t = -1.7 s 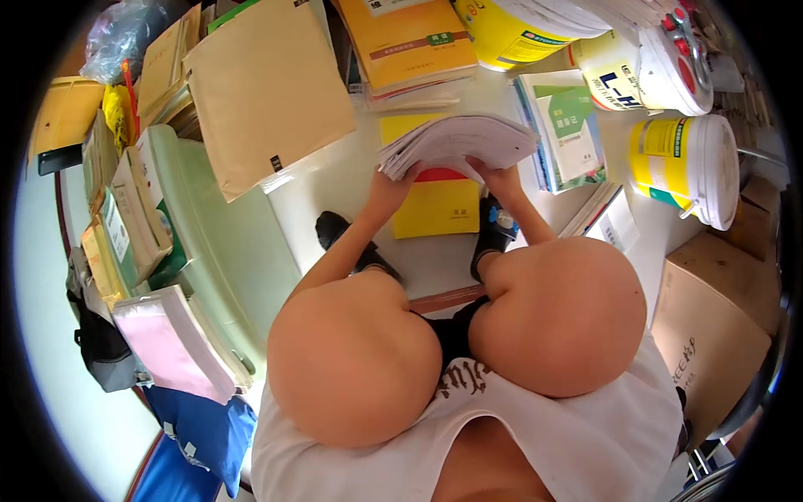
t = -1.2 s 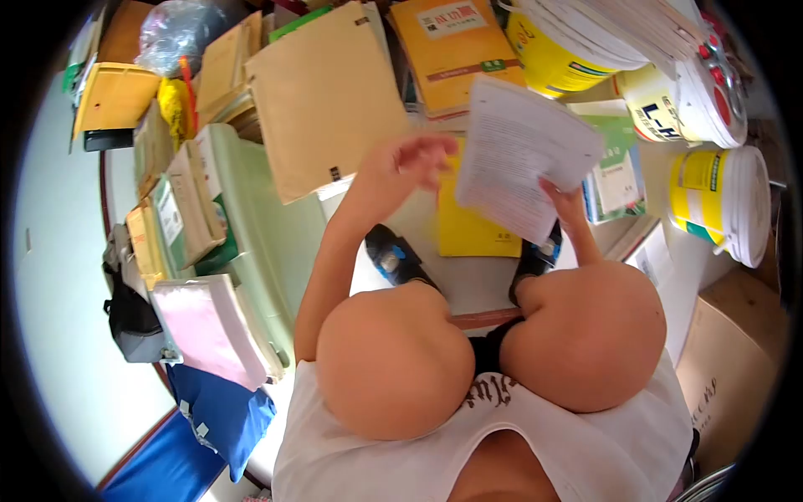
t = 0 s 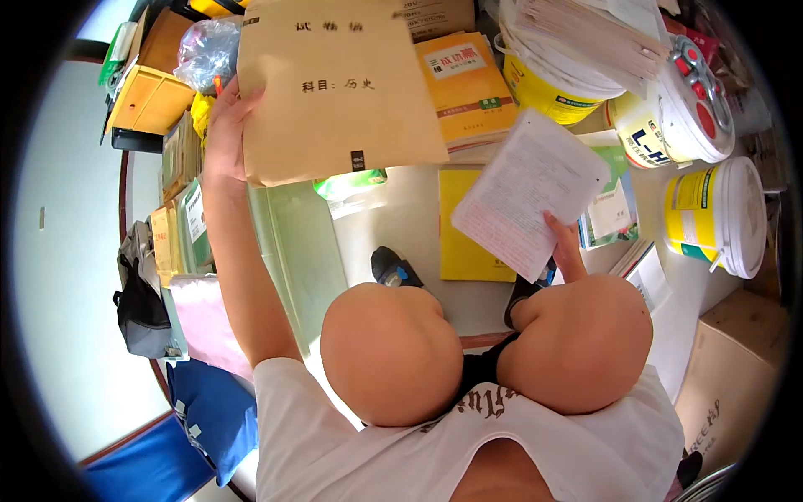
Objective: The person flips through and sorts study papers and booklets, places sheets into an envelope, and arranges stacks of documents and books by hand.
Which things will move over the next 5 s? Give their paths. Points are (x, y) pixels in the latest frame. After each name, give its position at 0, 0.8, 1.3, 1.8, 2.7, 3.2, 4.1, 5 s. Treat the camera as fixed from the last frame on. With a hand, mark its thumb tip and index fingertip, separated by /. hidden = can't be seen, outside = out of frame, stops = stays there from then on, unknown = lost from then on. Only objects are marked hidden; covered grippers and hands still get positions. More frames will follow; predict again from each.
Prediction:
stack of printed exam papers: (529, 191) (514, 183) (527, 191) (522, 194) (572, 224) (575, 228) (569, 233) (563, 259)
brown exam paper envelope: (339, 82) (349, 133) (424, 213) (427, 227) (434, 229) (431, 227) (433, 228) (442, 224)
left hand: (266, 87)/(275, 66) (289, 147)/(297, 146) (360, 235)/(362, 225) (390, 265)/(413, 240) (478, 274)/(480, 225) (469, 260)/(471, 238) (481, 258)/(484, 243) (487, 236)/(484, 230)
right hand: (548, 214)/(550, 200) (535, 208)/(535, 192) (540, 213)/(542, 196) (529, 213)/(531, 201) (584, 236)/(588, 227) (592, 237)/(596, 227) (594, 219)/(595, 200) (584, 247)/(570, 229)

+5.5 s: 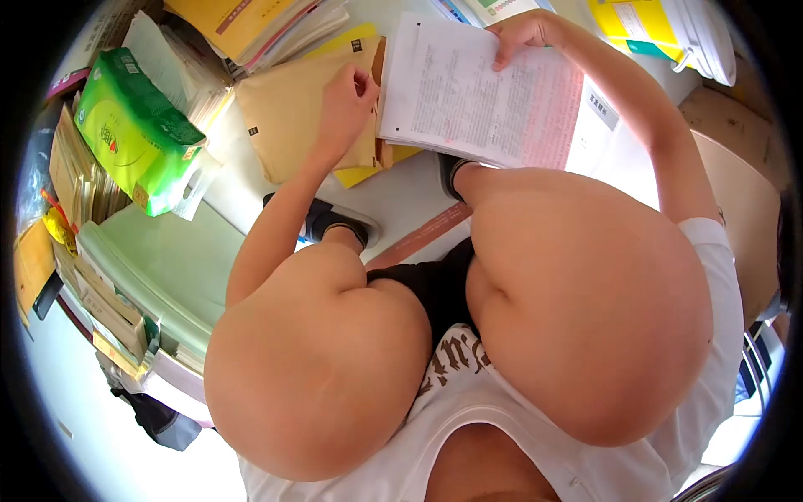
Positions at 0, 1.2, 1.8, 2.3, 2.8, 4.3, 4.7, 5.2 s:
stack of printed exam papers: (479, 94) (485, 96) (479, 96) (462, 99) (440, 85) (426, 70) (439, 63) (439, 71)
brown exam paper envelope: (311, 115) (330, 98) (331, 98) (326, 101) (327, 121) (310, 130) (314, 118) (312, 136)
left hand: (374, 82)/(367, 85) (389, 63)/(385, 66) (399, 71)/(392, 72) (396, 77)/(388, 68) (343, 83)/(335, 57) (283, 141)/(281, 113) (280, 131)/(283, 99) (246, 202)/(230, 182)
right hand: (496, 69)/(474, 56) (505, 72)/(477, 55) (475, 68)/(445, 60) (447, 69)/(423, 59) (415, 63)/(382, 55) (483, 41)/(471, 24) (494, 41)/(475, 20) (486, 41)/(477, 28)

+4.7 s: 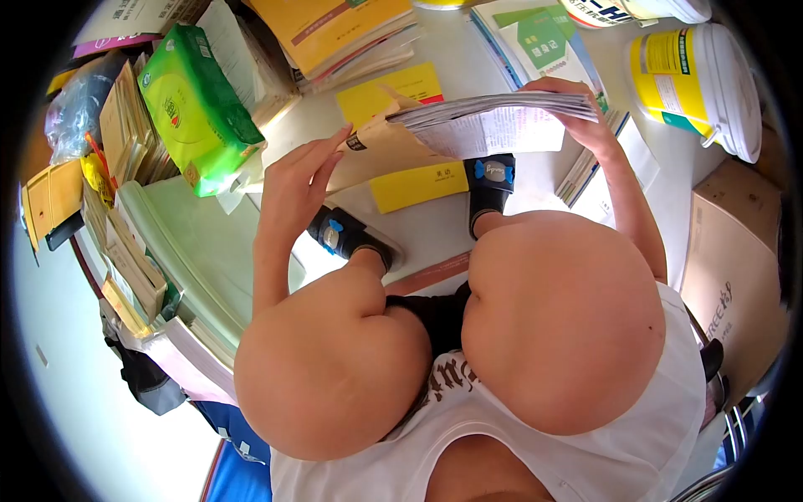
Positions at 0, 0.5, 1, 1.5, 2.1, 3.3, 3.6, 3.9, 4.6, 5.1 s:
stack of printed exam papers: (487, 123) (485, 126) (487, 118) (486, 125) hidden hidden hidden hidden (370, 115) hidden
brown exam paper envelope: (374, 153) (365, 163) (360, 149) (372, 146) (397, 138) (380, 134) (337, 115) (363, 129) (384, 140) (383, 138)
left hand: (342, 157)/(351, 130) (294, 208)/(283, 186) (276, 187)/(272, 171) (293, 174)/(286, 157) (311, 159)/(315, 143) (354, 179)/(356, 147) (305, 181)/(302, 167) (306, 166)/(321, 153) (343, 160)/(333, 142) (361, 173)/(357, 152)
right hand: (537, 111)/(524, 89) (531, 105)/(525, 92) (519, 98)/(514, 82) (481, 108)/(477, 99) (452, 98)/(437, 85) (450, 94)/(435, 85) outside (406, 98)/(401, 86) (424, 121)/(420, 103) (428, 124)/(422, 114)

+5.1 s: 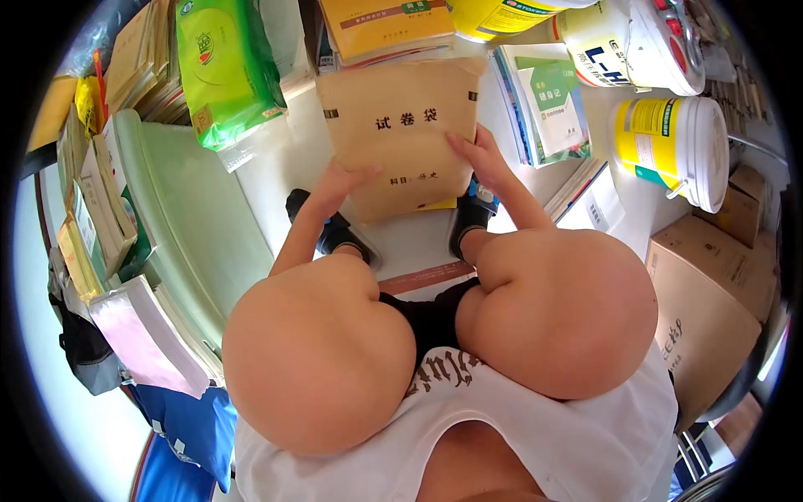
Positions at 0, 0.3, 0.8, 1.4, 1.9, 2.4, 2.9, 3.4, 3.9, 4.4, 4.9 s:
brown exam paper envelope: (401, 138) (384, 157) (391, 151) (408, 148) (412, 147) (429, 152) (353, 112) (312, 109) (395, 110) (378, 77) (364, 96)
yellow workbook with red label: (439, 205) (439, 205) (439, 205) (439, 205) (341, 142) (350, 173) (411, 146) (398, 143) (395, 137) (397, 155) (387, 163)
left hand: (375, 165)/(372, 145) (357, 175)/(357, 162) (365, 166)/(351, 152) (365, 150)/(369, 148) (341, 168)/(344, 143) (313, 207)/(314, 186) (380, 157)/(363, 124) (369, 161)/(358, 143) (372, 154)/(360, 137) (366, 160)/(364, 152) (346, 176)/(335, 166)
right hand: (451, 135)/(443, 125) (425, 144)/(423, 139) (444, 135)/(453, 134) (447, 136)/(453, 127) (453, 137)/(453, 122) (445, 136)/(445, 121) (442, 124)/(440, 124) (428, 146)/(433, 118) (428, 142)/(432, 118) (423, 139)/(429, 128) (440, 141)/(442, 130)

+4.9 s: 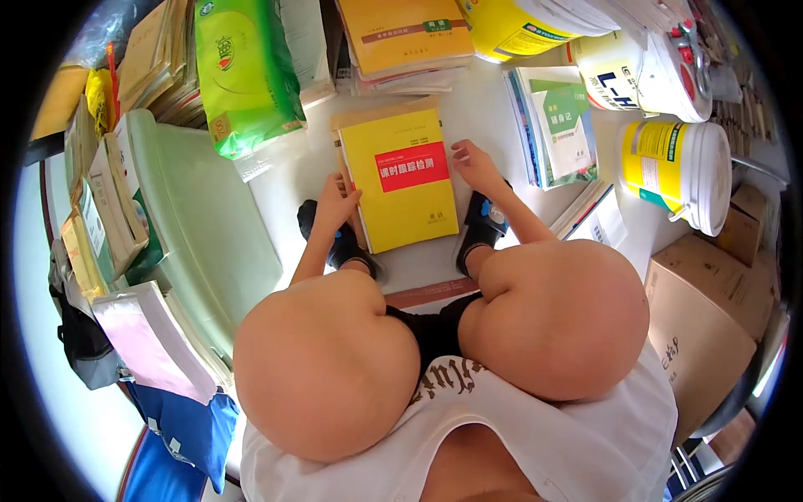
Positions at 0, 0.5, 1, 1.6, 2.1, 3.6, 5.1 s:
orange workbook: (404, 29) (404, 29) (404, 29) (404, 29) (404, 29) outside (426, 146)

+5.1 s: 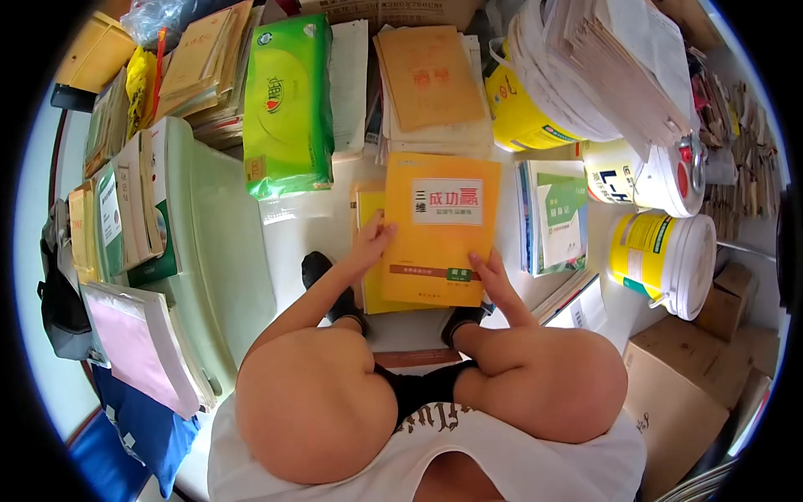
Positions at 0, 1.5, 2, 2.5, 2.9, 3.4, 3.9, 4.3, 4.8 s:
orange workbook: (438, 230) (402, 248) (410, 245) (404, 251) (398, 250) (402, 252) (405, 254) (399, 262) (408, 247)
white answer booklet with blue title: hidden hidden hidden hidden hidden hidden (432, 215) (443, 240) (549, 226)
left hand: (393, 224)/(393, 213) (361, 237)/(381, 236) (374, 237)/(369, 219) (429, 233)/(425, 230) (414, 230)/(417, 233) (409, 211)/(411, 211) (416, 218)/(412, 212) (396, 226)/(386, 212) (391, 236)/(388, 223)
right hand: (471, 253)/(467, 238) (451, 236)/(436, 230) (458, 240)/(451, 234) (437, 261)/(439, 240) (432, 264)/(433, 238) (426, 239)/(423, 216) (437, 233)/(439, 220) (471, 237)/(474, 233) (578, 229)/(574, 222)

